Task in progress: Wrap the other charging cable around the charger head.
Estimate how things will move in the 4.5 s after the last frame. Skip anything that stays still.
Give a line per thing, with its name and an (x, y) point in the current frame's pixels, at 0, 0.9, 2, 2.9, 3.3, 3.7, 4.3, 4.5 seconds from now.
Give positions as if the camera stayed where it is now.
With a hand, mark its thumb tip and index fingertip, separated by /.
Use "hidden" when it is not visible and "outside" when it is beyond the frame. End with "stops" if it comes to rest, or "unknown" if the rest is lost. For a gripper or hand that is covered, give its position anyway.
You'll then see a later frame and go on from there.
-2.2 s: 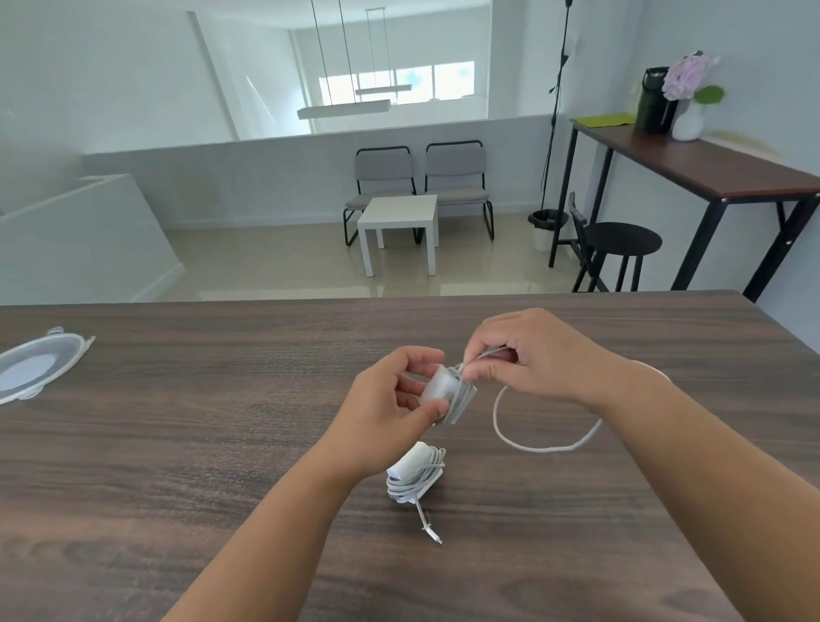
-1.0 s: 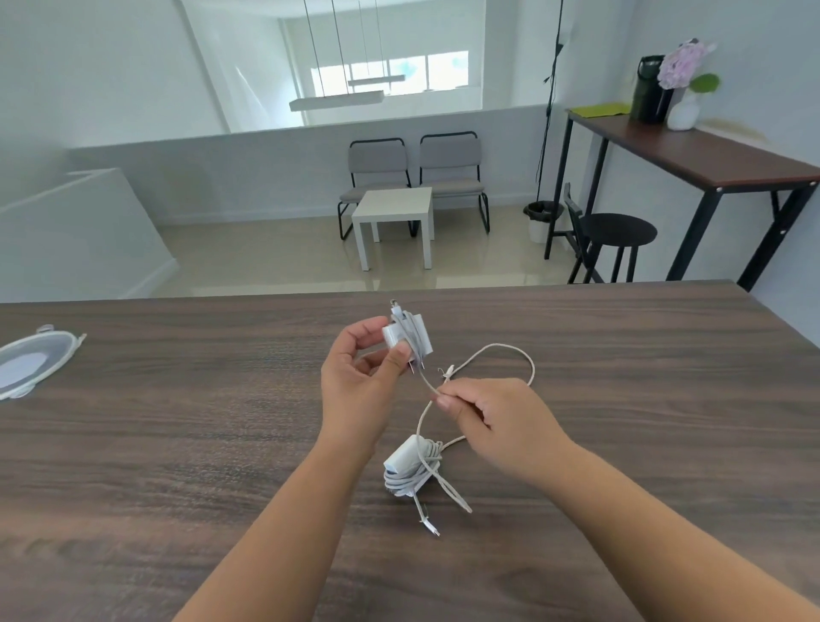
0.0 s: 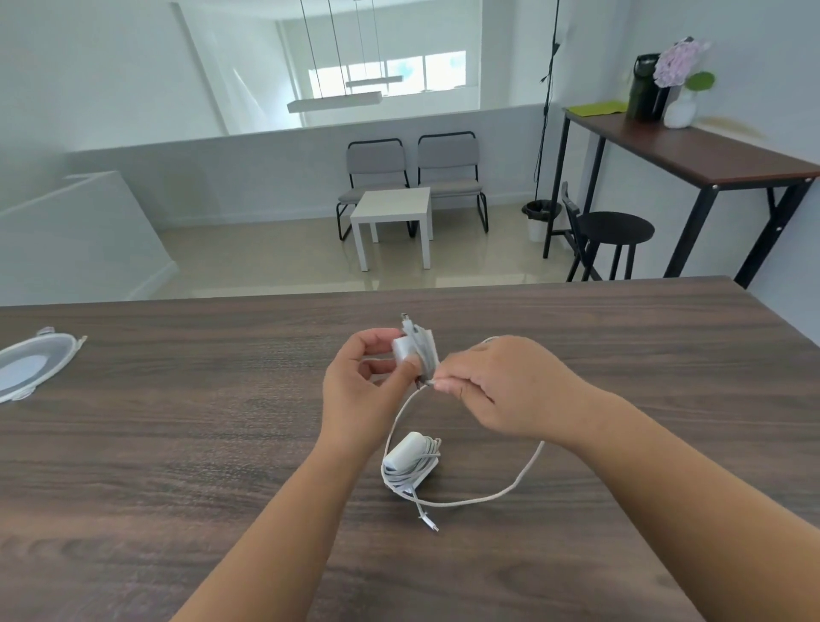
white charger with cable: (416, 350) (439, 393) (419, 347) (429, 314) (444, 345) (454, 367) (426, 326) (431, 332)
left hand: (413, 359)/(400, 338) (430, 405)/(430, 370) (415, 359)/(409, 330) (424, 327)/(412, 303) (439, 356)/(435, 326) (444, 377)/(444, 341) (420, 340)/(409, 314) (424, 344)/(414, 319)
right hand: (438, 378)/(435, 392) (443, 357)/(454, 357) (442, 362)/(446, 376) (445, 364)/(434, 383) (479, 348)/(484, 364) (467, 316)/(472, 341) (451, 381)/(446, 398) (457, 378)/(453, 390)

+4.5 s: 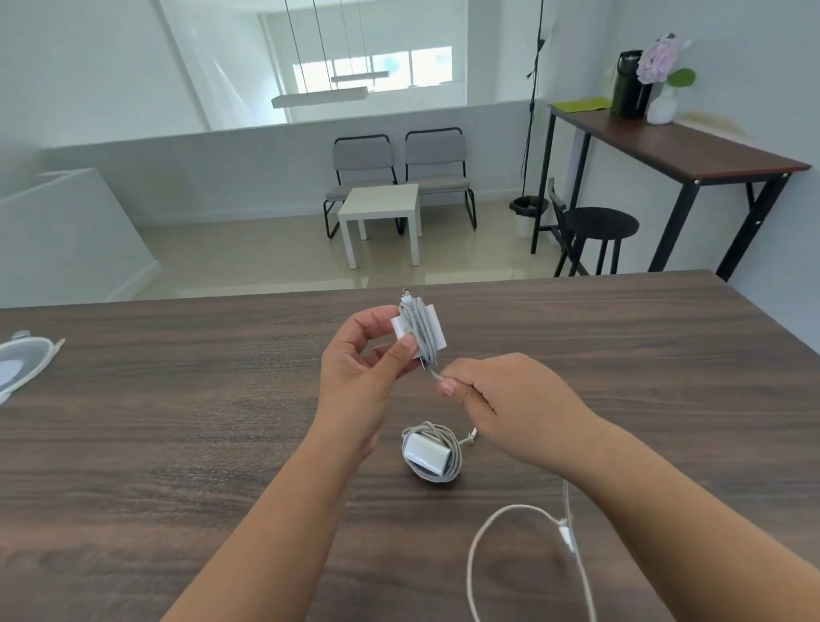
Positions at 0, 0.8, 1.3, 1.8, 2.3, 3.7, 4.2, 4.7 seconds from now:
white charger with cable: (419, 330) (462, 399) (432, 335) (421, 349) (406, 338) (409, 331) (379, 334) (414, 370)
left hand: (412, 343)/(402, 317) (445, 410)/(458, 376) (425, 346)/(414, 319) (415, 358)/(408, 331) (400, 339)/(389, 326) (401, 342)/(393, 317) (370, 341)/(366, 316) (403, 380)/(410, 347)
right hand: (447, 376)/(442, 388) (462, 341)/(471, 349) (447, 386)/(424, 380) (457, 369)/(460, 386) (432, 408)/(440, 425) (449, 377)/(453, 389) (441, 393)/(427, 399) (494, 302)/(490, 313)

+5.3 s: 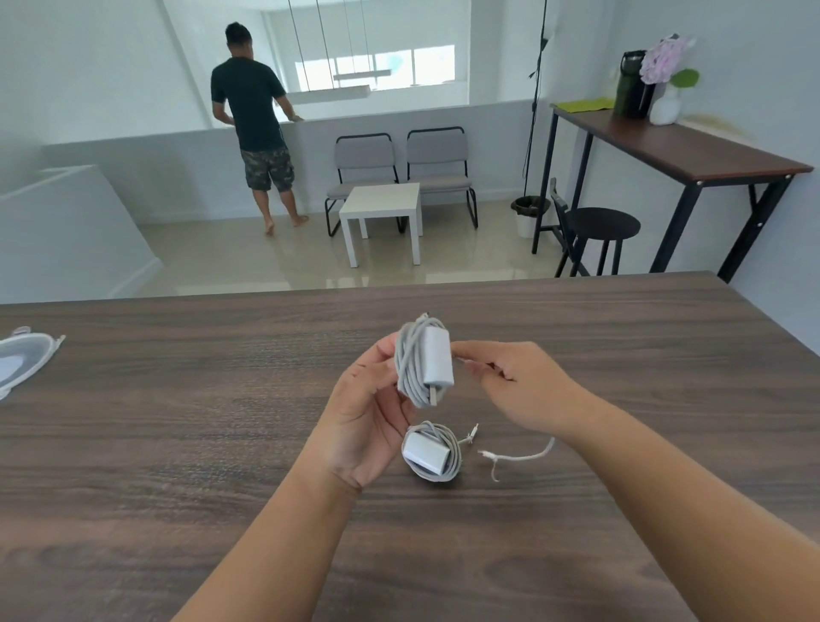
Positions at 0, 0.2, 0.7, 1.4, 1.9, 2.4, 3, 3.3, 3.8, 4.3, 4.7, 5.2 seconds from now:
white charger with cable: (424, 360) (416, 344) (442, 403) (440, 389) (426, 351) (430, 365) (457, 397) (435, 353) (427, 361) (439, 357) (433, 357) (425, 363)
left hand: (415, 363)/(432, 331) (411, 350)/(419, 317) (428, 408)/(445, 374) (431, 393)/(436, 358) (421, 359)/(413, 333) (424, 371)/(420, 342) (443, 404)/(423, 378) (421, 364)/(399, 347) (414, 364)/(410, 351) (432, 371)/(421, 344) (424, 368)/(426, 347) (413, 373)/(420, 354)
right hand: (465, 364)/(427, 350) (454, 354)/(433, 348) (472, 323)/(468, 318) (502, 314)/(495, 320) (440, 378)/(430, 377) (443, 385)/(445, 392) (455, 352)/(450, 354) (454, 358)/(439, 354) (448, 386)/(449, 396) (465, 372)/(466, 363) (462, 357)/(455, 356) (469, 341)/(472, 363)

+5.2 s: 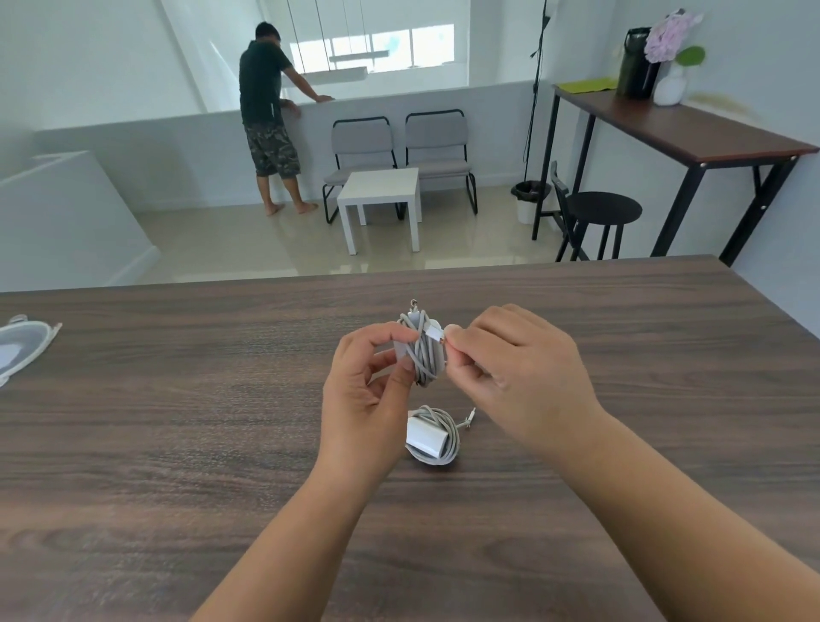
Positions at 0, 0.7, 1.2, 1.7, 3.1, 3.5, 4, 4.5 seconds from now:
white charger with cable: (422, 346) (422, 354) (422, 358) (422, 358) (424, 344) (430, 355) (442, 353) (444, 364)
left hand: (410, 357)/(417, 337) (413, 366)/(425, 347) (417, 371)/(421, 347) (417, 372)/(421, 349) (417, 361)/(412, 345) (422, 369)/(410, 324) (433, 369)/(425, 323) (440, 386)/(427, 335)
right hand: (467, 323)/(469, 346) (437, 356)/(434, 350) (442, 354)/(434, 337) (431, 358)/(428, 343) (453, 370)/(451, 341) (450, 379)/(447, 340) (455, 387)/(458, 337) (456, 388)/(455, 346)

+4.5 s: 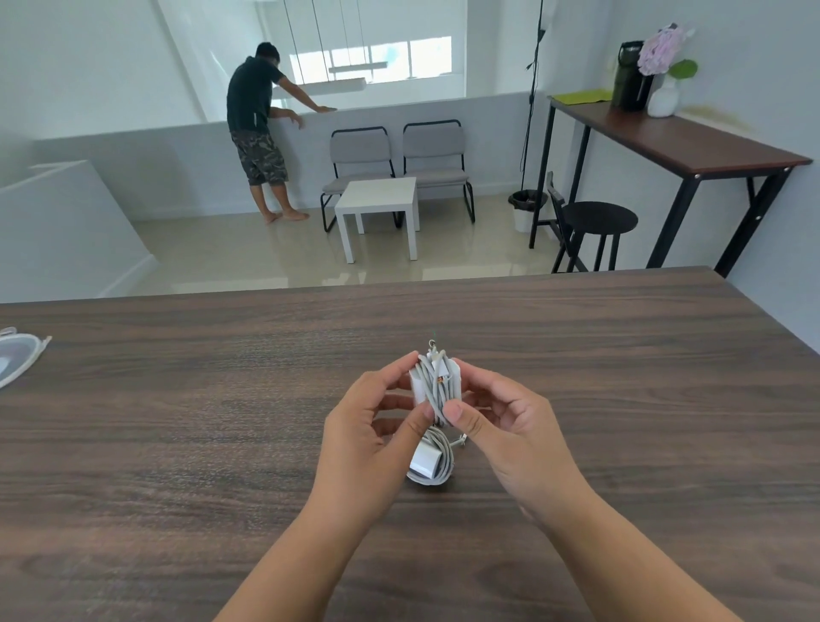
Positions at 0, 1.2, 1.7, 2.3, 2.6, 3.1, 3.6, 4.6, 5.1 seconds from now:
white charger with cable: (436, 385) (444, 415) (449, 407) (450, 428) (449, 427) (447, 420) (446, 408) (447, 420) (442, 400)
left hand: (432, 407)/(419, 354) (437, 429)/(440, 378) (437, 424)/(444, 376) (430, 441)/(453, 396) (431, 440)/(452, 393) (424, 433)/(453, 395) (409, 431)/(454, 426) (432, 433)/(446, 395) (434, 412)/(432, 387)
right hand: (447, 410)/(447, 366) (468, 412)/(472, 407) (475, 415)/(476, 387) (480, 447)/(481, 434) (480, 444)/(483, 438) (473, 422)/(477, 411) (477, 401)/(483, 406) (465, 382)/(484, 358) (486, 360)/(467, 341)

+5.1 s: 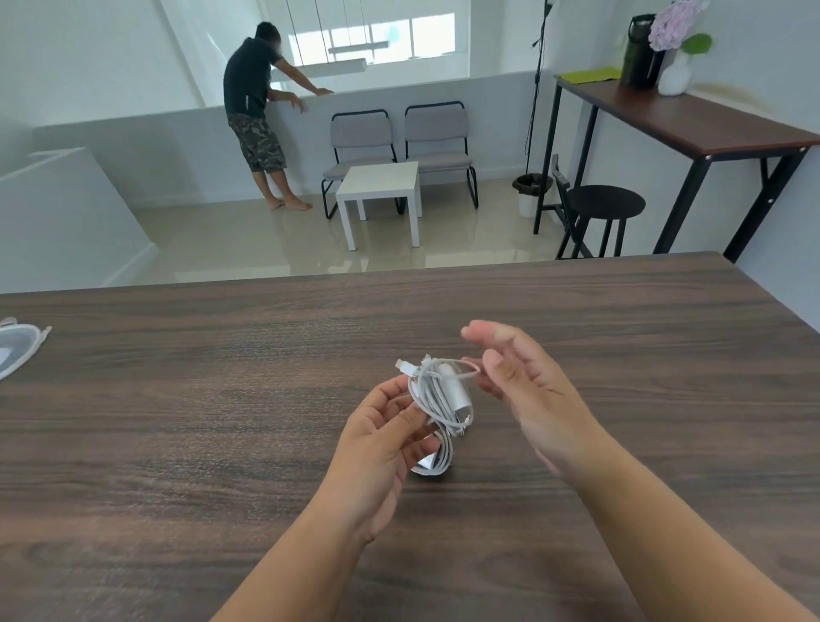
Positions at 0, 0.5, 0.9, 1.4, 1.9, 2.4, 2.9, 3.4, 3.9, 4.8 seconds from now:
white charger with cable: (439, 392) (421, 383) (409, 369) (394, 359) (358, 338) (341, 335) (400, 339) (407, 360) (409, 387) (423, 411)
left hand: (431, 405)/(430, 378) (410, 388)/(411, 359) (403, 383)/(401, 353) (384, 367)/(378, 343) (351, 349)/(326, 331) (337, 347)/(328, 323) (394, 353)/(392, 327) (409, 385)/(390, 362) (410, 391)/(413, 368) (428, 411)/(426, 383)
right hand: (484, 352)/(466, 332) (453, 404)/(444, 378) (467, 410)/(462, 383) (438, 431)/(456, 448) (534, 434)/(552, 463) (520, 412)/(509, 405) (422, 388)/(414, 376) (429, 390)/(455, 420) (439, 404)/(448, 430) (457, 419)/(473, 419)

